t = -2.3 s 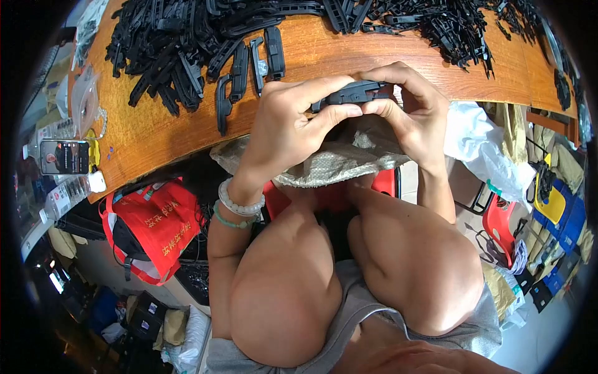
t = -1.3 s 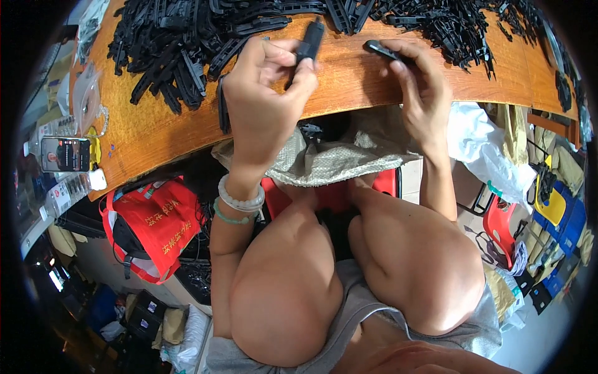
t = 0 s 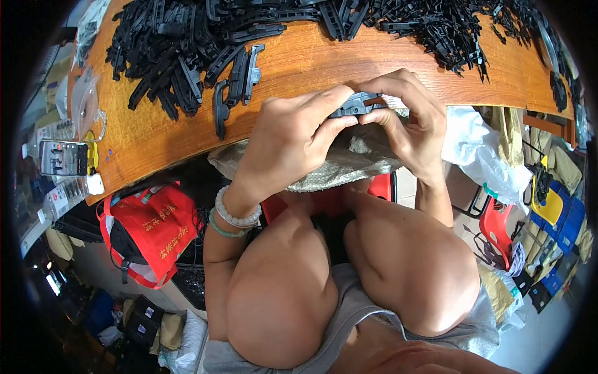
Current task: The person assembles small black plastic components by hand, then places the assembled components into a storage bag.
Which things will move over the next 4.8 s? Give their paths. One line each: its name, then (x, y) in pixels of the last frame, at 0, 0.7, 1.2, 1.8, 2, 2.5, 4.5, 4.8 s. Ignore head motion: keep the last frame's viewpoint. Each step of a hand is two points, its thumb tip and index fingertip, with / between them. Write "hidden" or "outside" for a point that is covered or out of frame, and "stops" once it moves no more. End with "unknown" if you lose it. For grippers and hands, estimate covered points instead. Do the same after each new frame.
black plastic clip housing: (353, 103) (325, 130) hidden hidden hidden hidden hidden hidden
black plastic clip lever: (363, 110) (331, 135) hidden hidden hidden hidden hidden hidden
bunch of black plastic parts: hidden hidden (367, 1) (359, 42) (365, 45) stops
black plastic clip housing: hidden hidden hidden (299, 61) (317, 64) (315, 62) (353, 115) (332, 146)
left hand: (344, 119)/(347, 91) (338, 106)/(328, 87) (345, 65)/(345, 47) (329, 108)/(334, 93) (302, 80)/(318, 60) (302, 71)/(308, 61) (358, 129)/(354, 101) (334, 114)/(328, 93)
right hand: (360, 113)/(366, 88) (358, 110)/(353, 89) outside (368, 1)/outside (400, 18)/(391, 4) (327, 4)/outside (365, 122)/(370, 98) (410, 87)/(408, 75)

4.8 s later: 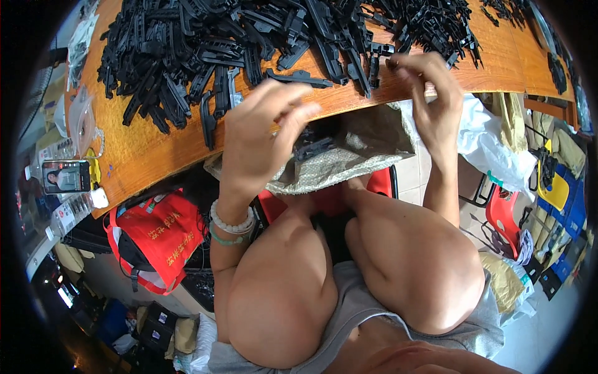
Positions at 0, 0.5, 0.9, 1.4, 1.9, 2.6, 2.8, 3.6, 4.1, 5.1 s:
black plastic clip housing: (299, 79) (315, 89) (338, 96) (340, 112) (343, 123) hidden hidden hidden hidden hidden
black plastic clip lever: hidden (406, 61) (346, 114) (353, 121) (353, 128) hidden hidden hidden hidden hidden
black plastic clip housing: hidden hidden (323, 63) (323, 63) (323, 63) (310, 81) (335, 95) (341, 112) hidden hidden
black plastic clip lever: hidden hidden hidden hidden (364, 71) (360, 87) (338, 119) (356, 115) hidden hidden
black plastic clip housing: hidden hidden hidden hidden hidden hidden hidden (346, 69) (349, 71) (328, 88)
black plastic clip lever: hidden hidden hidden hidden (375, 50) (375, 50) (375, 50) (375, 50) (383, 50) (353, 97)
left hand: (314, 116)/(307, 96) (304, 96)/(302, 80) (335, 111)/(341, 92) (343, 131)/(339, 96) (341, 134)/(341, 108) (315, 92)/(303, 99) (322, 101)/(325, 90) (342, 125)/(341, 98) (357, 93)/(340, 83) (337, 100)/(338, 74)
right hand: (393, 79)/(389, 67) (403, 75)/(399, 57) (355, 119)/(356, 105) (354, 121)/(355, 89) (368, 116)/(365, 98) (386, 91)/(379, 84) (357, 116)/(352, 103) (359, 113)/(360, 91) (385, 59)/(387, 46) (356, 99)/(354, 86)

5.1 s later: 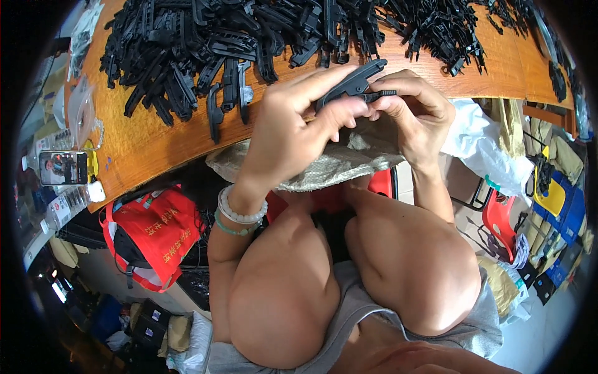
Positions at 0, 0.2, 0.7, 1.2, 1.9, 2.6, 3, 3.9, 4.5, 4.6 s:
black plastic clip housing: (350, 84) (346, 86) (345, 106) hidden hidden hidden hidden hidden hidden hidden
black plastic clip lever: (372, 95) (360, 99) (356, 110) hidden hidden hidden hidden hidden hidden hidden
black plastic clip housing: (244, 91) (244, 91) (244, 91) (245, 83) (299, 92) (331, 85) (332, 104) hidden hidden hidden
black plastic clip lever: hidden hidden hidden hidden (369, 44) (346, 99) (350, 113) hidden hidden hidden
black plastic clip housing: hidden hidden hidden hidden hidden hidden hidden hidden (297, 41) (260, 56)
black plastic clip lever: hidden hidden hidden hidden hidden hidden hidden (339, 56) (334, 69) (317, 75)
left hand: (356, 97)/(357, 72) (346, 112)/(345, 68) (344, 120)/(346, 88) (250, 89)/(237, 88) (298, 95)/(295, 76) (327, 92)/(331, 74) (338, 120)/(330, 89) (326, 9)/(311, 3) (289, 59)/(274, 53) (277, 62)/(261, 51)
right hand: (374, 98)/(372, 84) (369, 96)/(373, 71) (358, 110)/(359, 88) (338, 71)/(328, 60) (384, 50)/(366, 31) (354, 104)/(349, 84) (350, 110)/(353, 77) (356, 62)/(346, 48) (346, 86)/(337, 69) (345, 84)/(336, 66)

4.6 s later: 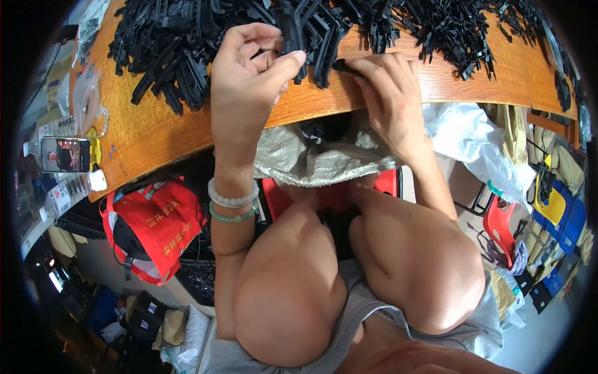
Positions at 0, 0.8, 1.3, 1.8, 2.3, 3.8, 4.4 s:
black plastic clip housing: (292, 39) (370, 89) (368, 97) hidden hidden hidden hidden
black plastic clip lever: (346, 66) (381, 104) (379, 104) hidden hidden hidden hidden
black plastic clip housing: (325, 58) (325, 58) (325, 58) (359, 40) (364, 48) (343, 143) hidden
black plastic clip lever: hidden hidden hidden (423, 24) (412, 78) hidden hidden
left hand: (309, 47)/(292, 35) (365, 111)/(368, 74) (367, 113)/(368, 86) (364, 70)/(362, 53) (346, 54)/(347, 49) (363, 57)/(359, 35) (339, 39)/(327, 16)
right hand: (372, 79)/(366, 60) (384, 102)/(391, 69) (381, 109)/(383, 87) (421, 25)/(421, 14) (417, 73)/(418, 54) (417, 53)/(413, 39) (428, 30)/(426, 17)

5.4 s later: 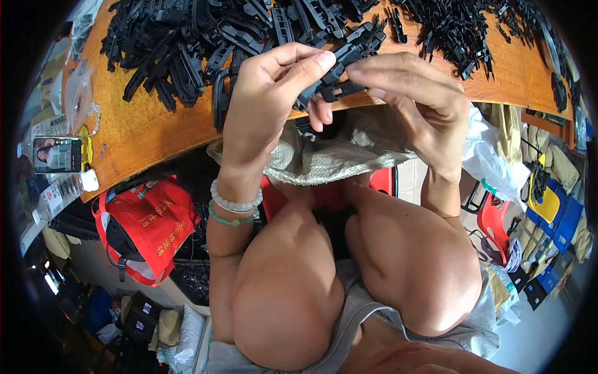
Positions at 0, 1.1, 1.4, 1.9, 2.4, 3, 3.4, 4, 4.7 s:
black plastic clip housing: (325, 74) (353, 80) (359, 89) hidden hidden hidden hidden hidden hidden
black plastic clip lever: (344, 90) (368, 94) (373, 93) hidden hidden hidden hidden hidden hidden
black plastic clip housing: hidden hidden hidden hidden (280, 25) (288, 24) (342, 53) (345, 71) (353, 86)
black plastic clip lever: hidden hidden hidden hidden (346, 55) (357, 63) (352, 75) (357, 84) (365, 90)
left hand: (329, 57)/(336, 65) (355, 103)/(345, 70) (355, 103)/(358, 71) (324, 53)/(322, 44) (283, 49)/(292, 33) (291, 36)/(284, 24) (325, 53)/(338, 50) (353, 92)/(343, 62) (354, 102)/(349, 70)
right hand: (379, 86)/(358, 72) (370, 89)/(372, 49) (368, 96)/(372, 68) (385, 71)/(381, 58) (375, 60)/(379, 49) (385, 62)/(386, 52) (377, 65)/(377, 55) (373, 78)/(377, 63) (368, 90)/(369, 67)

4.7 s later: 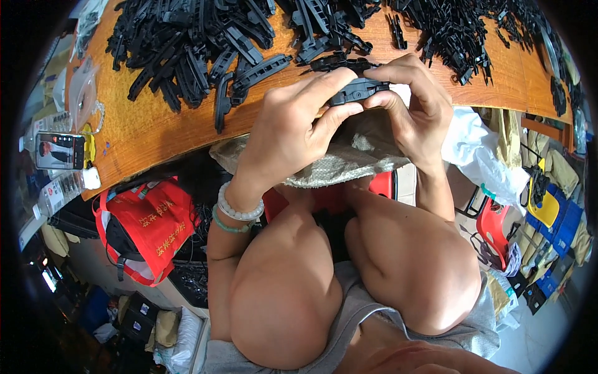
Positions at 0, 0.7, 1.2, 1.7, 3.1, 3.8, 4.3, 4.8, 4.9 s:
black plastic clip housing: (262, 71) (263, 61) (319, 67) (328, 78) hidden hidden hidden hidden hidden
black plastic clip lever: hidden (363, 39) (342, 85) (341, 88) hidden hidden hidden hidden hidden
black plastic clip housing: (221, 102) (221, 102) (221, 102) (221, 102) (222, 97) (292, 95) (335, 78) (332, 96) (334, 97)
black plastic clip lever: hidden hidden hidden hidden (343, 71) (341, 121) (343, 97) (350, 103) (351, 100)
left hand: (354, 107)/(350, 75) (267, 71)/(265, 61) (310, 65)/(315, 57) (341, 100)/(331, 67) (227, 92)/(216, 97) (292, 94)/(292, 78) (332, 101)/(327, 71) (333, 114)/(330, 80) (335, 114)/(332, 81)
right hand: (368, 95)/(369, 72) (353, 39)/(360, 30) (358, 87)/(348, 61) (361, 90)/(351, 75) (360, 76)/(357, 60) (360, 109)/(347, 83) (351, 101)/(352, 91) (345, 102)/(349, 71) (346, 102)/(350, 73)

